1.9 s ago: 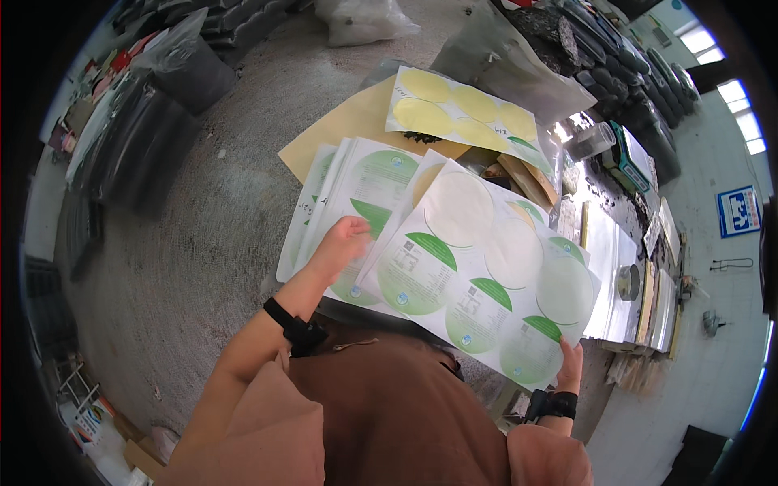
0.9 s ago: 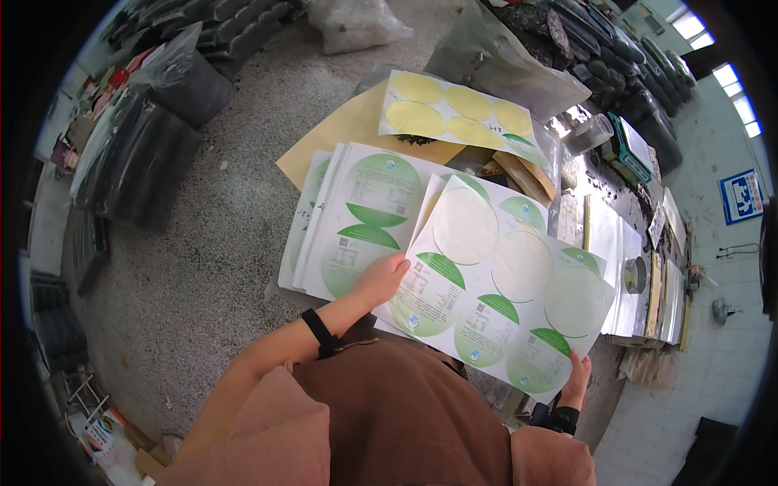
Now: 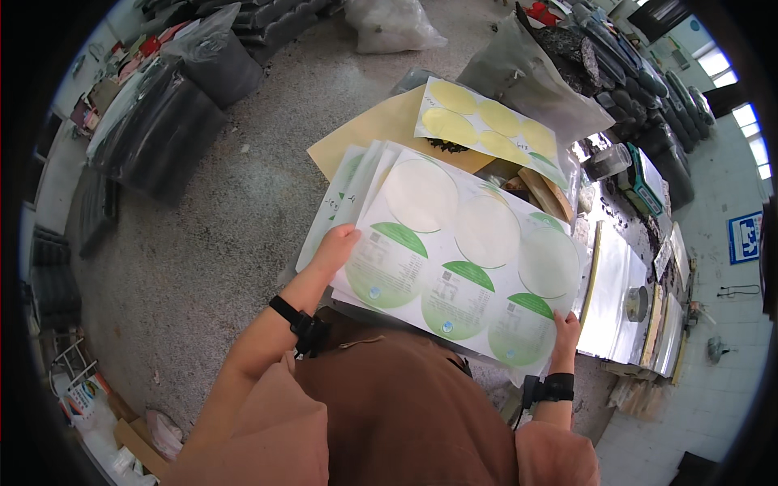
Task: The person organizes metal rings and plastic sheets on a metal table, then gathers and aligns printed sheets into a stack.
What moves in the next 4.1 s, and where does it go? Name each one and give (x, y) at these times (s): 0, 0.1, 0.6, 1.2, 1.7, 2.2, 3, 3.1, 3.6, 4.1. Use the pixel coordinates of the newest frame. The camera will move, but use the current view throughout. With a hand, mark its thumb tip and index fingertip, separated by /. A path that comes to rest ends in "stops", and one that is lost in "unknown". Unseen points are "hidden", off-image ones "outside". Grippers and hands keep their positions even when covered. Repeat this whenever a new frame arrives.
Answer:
half-peeled green label sheets: (459, 258) (461, 256) (449, 246) (437, 240) (441, 238) (435, 233) (441, 234) (441, 235) stops
left hand: (359, 234)/(364, 236) (356, 228)/(358, 227) (354, 218)/(345, 209) (342, 211)/(339, 203) (338, 210)/(331, 195) (327, 204)/(321, 191) (343, 208)/(327, 191) (336, 207)/(322, 190) (335, 208)/(327, 208) (328, 204)/(324, 206)
right hand: (555, 313)/(556, 307) (555, 310)/(559, 303) (528, 302)/(531, 300) (517, 289)/(524, 285) (516, 282)/(536, 275) (522, 275)/(545, 265) (531, 269)/(537, 267) (532, 273)/(539, 271) (515, 292)/(520, 288) (518, 299)/(524, 288)

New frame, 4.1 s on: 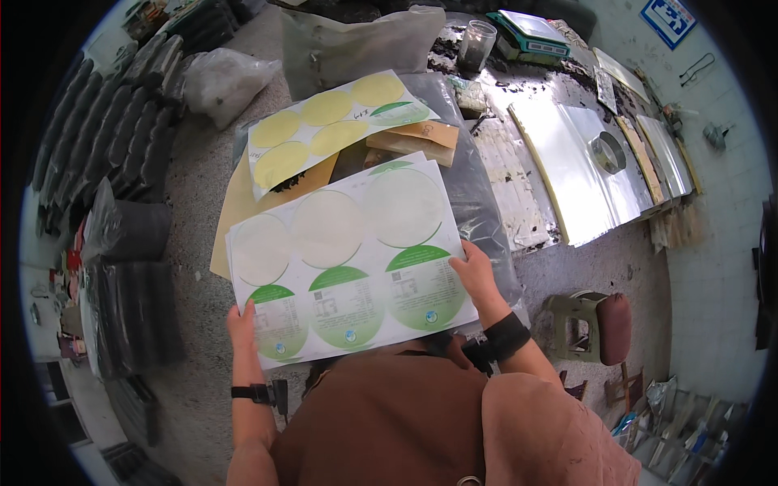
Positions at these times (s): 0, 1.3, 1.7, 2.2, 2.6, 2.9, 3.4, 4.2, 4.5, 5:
half-peeled green label sheets: (337, 265) (342, 270) (343, 268) (458, 293) (533, 360) (560, 382) (653, 353) (689, 274) (700, 244) (705, 213)
stack of full green label sheets: hidden hidden hidden (387, 306) (467, 322) hidden hidden (686, 223) hidden hidden
left hand: (248, 300)/(250, 302) (248, 295)/(263, 300) (256, 307)/(254, 298) (381, 391)/(349, 375) (432, 405)/(415, 377) (484, 401)/(480, 371) (633, 338)/(634, 314) (684, 238)/(679, 225) (688, 220)/(682, 209) (694, 198)/(688, 191)
right hand: (452, 260)/(455, 243) (446, 249)/(442, 249) (453, 245)/(449, 242) (545, 314)/(534, 305) (578, 408)/(570, 395) (574, 437)/(576, 424) (634, 416)/(632, 408) (677, 345)/(669, 342) (705, 294)/(700, 294) (717, 254)/(712, 254)

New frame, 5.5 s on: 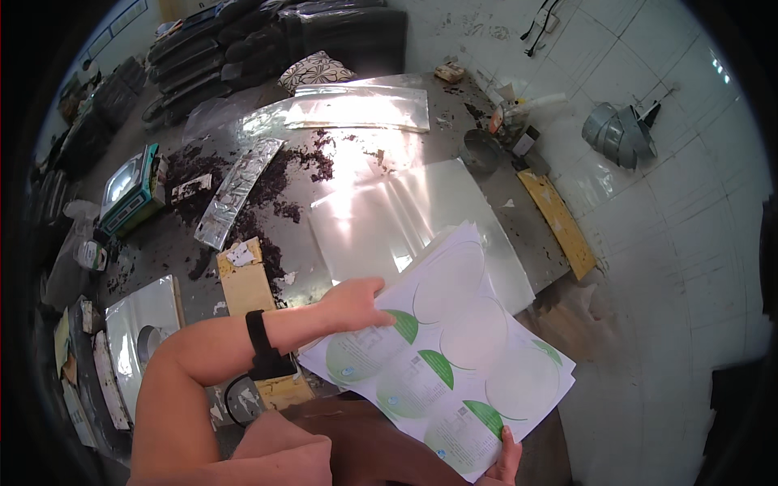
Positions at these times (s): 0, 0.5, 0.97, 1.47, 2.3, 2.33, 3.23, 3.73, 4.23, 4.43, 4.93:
half-peeled green label sheets: (444, 352) (431, 282) (422, 288) (430, 279) (439, 261) (440, 262) (441, 264) (445, 263) (447, 256) (416, 262) (440, 258)
left hand: (390, 323)/(378, 304) (377, 227)/(377, 217) (370, 231)/(368, 220) (351, 234)/(336, 223) (434, 329)/(403, 322) (434, 330)/(403, 322) (426, 330)/(397, 320) (441, 328)/(413, 315) (453, 320)/(441, 309) (460, 316)/(451, 305) (443, 332)/(410, 314)
right hand: (505, 428)/(498, 423) (466, 355)/(465, 350) (461, 361)/(458, 357) (469, 355)/(462, 353) (484, 249)/(487, 254) (485, 248)/(489, 254) (490, 244)/(491, 250) (489, 245)/(489, 251) (487, 251)/(486, 258) unknown

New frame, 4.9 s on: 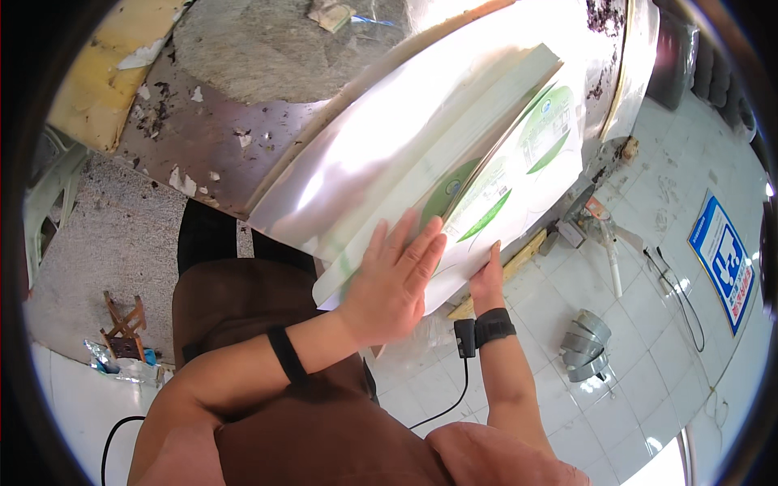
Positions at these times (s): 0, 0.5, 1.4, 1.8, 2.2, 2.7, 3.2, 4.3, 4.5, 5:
half-peeled green label sheets: (492, 207) (491, 210) (519, 225) (520, 228) (513, 217) (490, 213) (486, 193) (494, 209) (500, 215) (486, 204)
left hand: (416, 290)/(441, 236) (419, 292)/(433, 240) (488, 336)/(503, 308) (487, 343)/(512, 308) (479, 324)/(504, 301) (480, 319)/(509, 300) (474, 257)/(458, 216) (494, 288)/(475, 245) (497, 288)/(480, 251) (485, 270)/(466, 229)
right hand: (497, 245)/(480, 238) (500, 244)/(483, 235) (497, 254)/(478, 251) (488, 252)/(470, 249) (474, 242)/(459, 242) (464, 220)/(452, 223) (478, 220)/(464, 222) (473, 218)/(460, 219) (481, 222)/(462, 227) (472, 214)/(459, 216)

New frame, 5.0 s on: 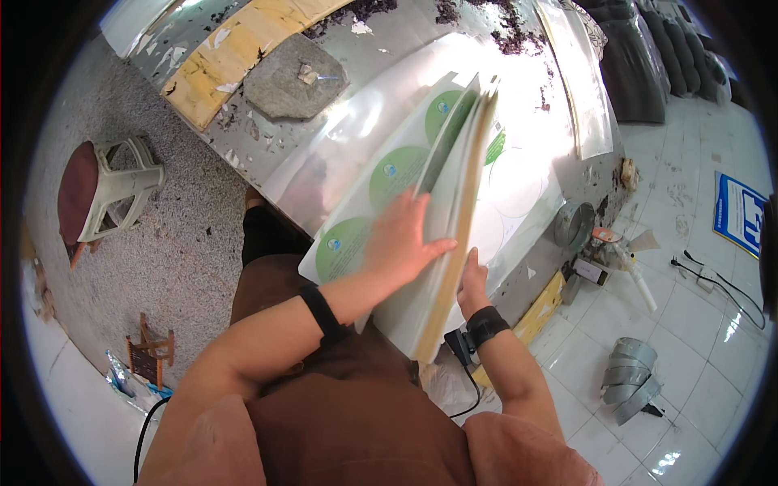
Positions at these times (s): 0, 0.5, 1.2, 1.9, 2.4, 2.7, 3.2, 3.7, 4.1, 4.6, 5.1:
half-peeled green label sheets: (464, 219) (448, 208) (458, 212) (461, 217) (463, 223) (465, 221) (463, 219) stops
left hand: (446, 242)/(420, 208) (368, 184)/(365, 182) (372, 226)/(366, 193) (378, 226)/(369, 194) (387, 233)/(383, 233) (387, 232)/(381, 218) (384, 229)/(378, 209) (387, 229)/(374, 210) (388, 242)/(375, 222) (379, 239)/(381, 181) (380, 223)/(378, 188)
right hand: (469, 248)/(464, 260) (476, 249)/(469, 259) (491, 263)/(477, 263) stops

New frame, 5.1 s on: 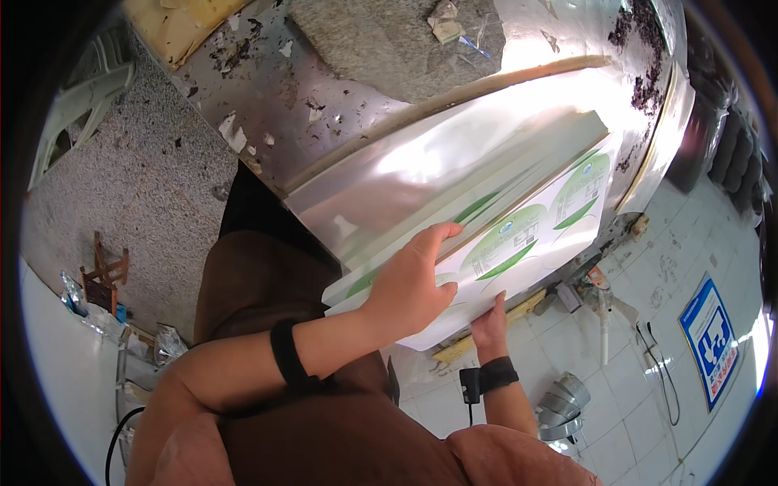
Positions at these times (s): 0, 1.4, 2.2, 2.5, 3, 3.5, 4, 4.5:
half-peeled green label sheets: (504, 261) (500, 248) (460, 227) (461, 230) (638, 398) hidden outside outside
left hand: (448, 285)/(455, 230) (439, 308)/(437, 272) (355, 253)/(362, 226) (349, 237)/(351, 210) (330, 262)/(385, 237) unknown
right hand: (503, 291)/(486, 279) (493, 288)/(484, 277) (433, 310)/(418, 293) (418, 330)/(413, 309) outside (339, 57)/(331, 54) (340, 58)/(327, 62) (311, 54)/(334, 60)

